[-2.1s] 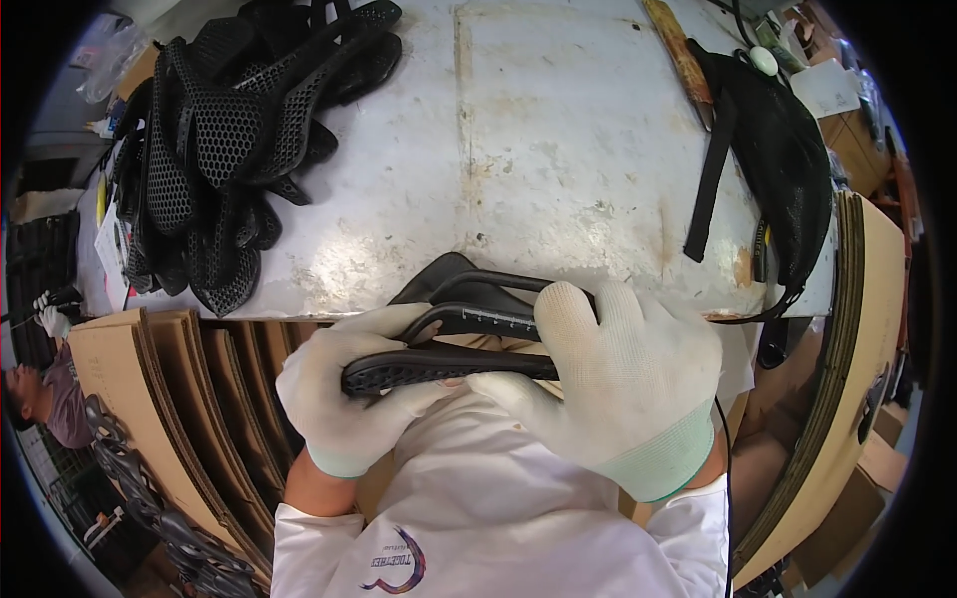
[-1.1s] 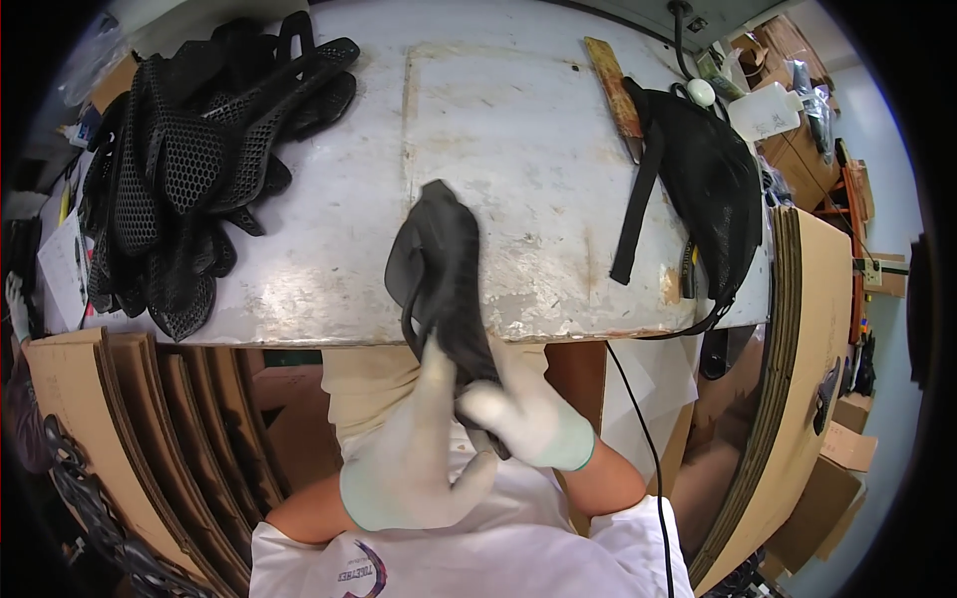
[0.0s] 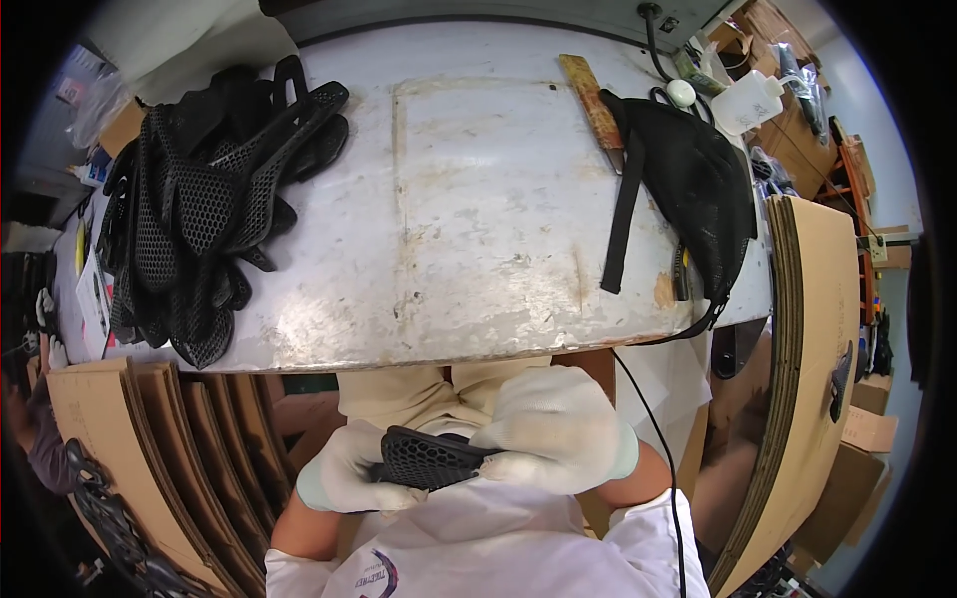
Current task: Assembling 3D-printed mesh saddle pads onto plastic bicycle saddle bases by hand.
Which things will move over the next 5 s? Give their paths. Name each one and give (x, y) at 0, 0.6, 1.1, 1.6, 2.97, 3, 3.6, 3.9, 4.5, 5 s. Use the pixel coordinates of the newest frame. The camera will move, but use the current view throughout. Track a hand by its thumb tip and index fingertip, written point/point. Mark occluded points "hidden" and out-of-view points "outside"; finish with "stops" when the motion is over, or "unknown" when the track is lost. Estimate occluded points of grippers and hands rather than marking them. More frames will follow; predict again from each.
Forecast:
black bicycle saddle with mesh pad: (434, 456) (444, 451) (433, 435) (441, 386) stops
left hand: (410, 501)/(429, 474) (431, 508)/(414, 468) (422, 490)/(421, 449) (470, 461)/(458, 399) (463, 453)/(452, 404) (466, 457)/(456, 404) (478, 460)/(463, 402) (470, 458)/(461, 404) (458, 446)/(454, 400) (457, 442)/(453, 394)
right hand: (479, 478)/(480, 445) (468, 503)/(477, 453) (468, 506)/(443, 449) (469, 440)/(484, 395) (480, 428)/(484, 398) (477, 431)/(484, 399) (471, 431)/(491, 392) (471, 449)/(485, 390) (471, 440)/(491, 403) (464, 429)/(469, 373)

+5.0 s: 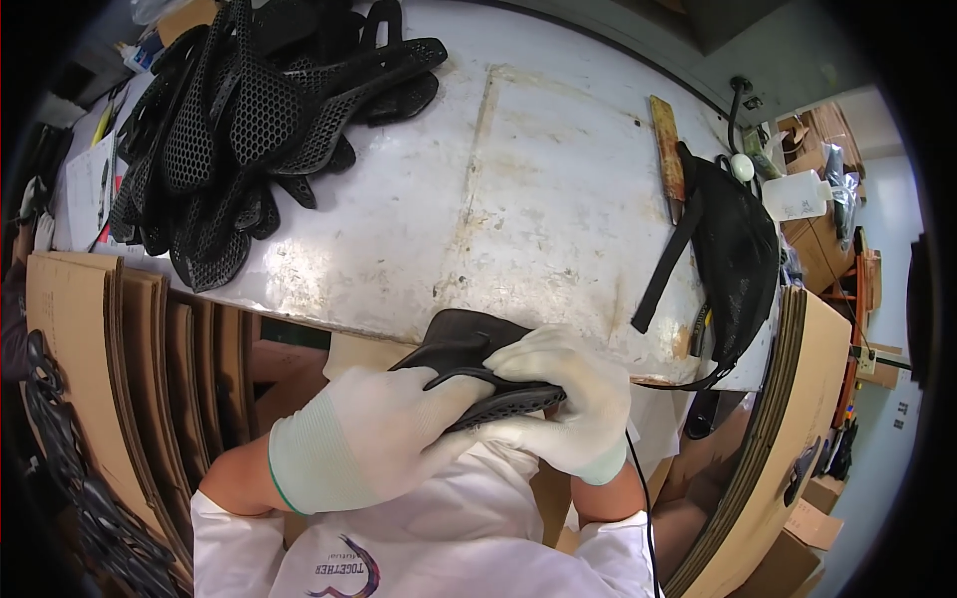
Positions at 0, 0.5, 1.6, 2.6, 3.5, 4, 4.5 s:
black bicycle saddle with mesh pad: (471, 374) (461, 394) (459, 447) (456, 441) (480, 439) stops
left hand: (473, 442)/(479, 392) (442, 444)/(468, 412) (406, 421)/(431, 393) (439, 434)/(438, 377) (471, 461)/(492, 374) stops
right hand: (479, 429)/(504, 375) (536, 430)/(526, 355) (508, 397)/(505, 388) (477, 418)/(482, 368) (501, 443)/(509, 395) (527, 426)/(510, 393) (511, 425)/(510, 401)

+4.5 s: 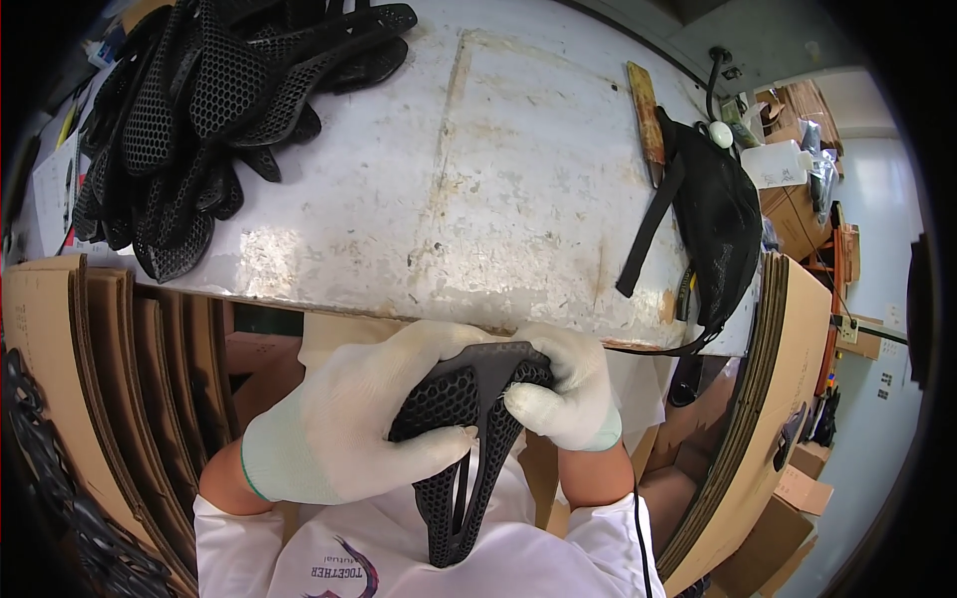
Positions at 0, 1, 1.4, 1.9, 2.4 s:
black bicycle saddle with mesh pad: (470, 417) (462, 416) (449, 418) (445, 415) (548, 379)
left hand: (461, 444)/(474, 348) (446, 439)/(461, 352) (425, 423)/(432, 358) (368, 392)/(384, 379) (505, 465)/(518, 399)
right hand: (501, 397)/(497, 372) (509, 383)/(483, 361) (514, 362)/(450, 347) (535, 354)/(452, 345) (613, 314)/(526, 290)

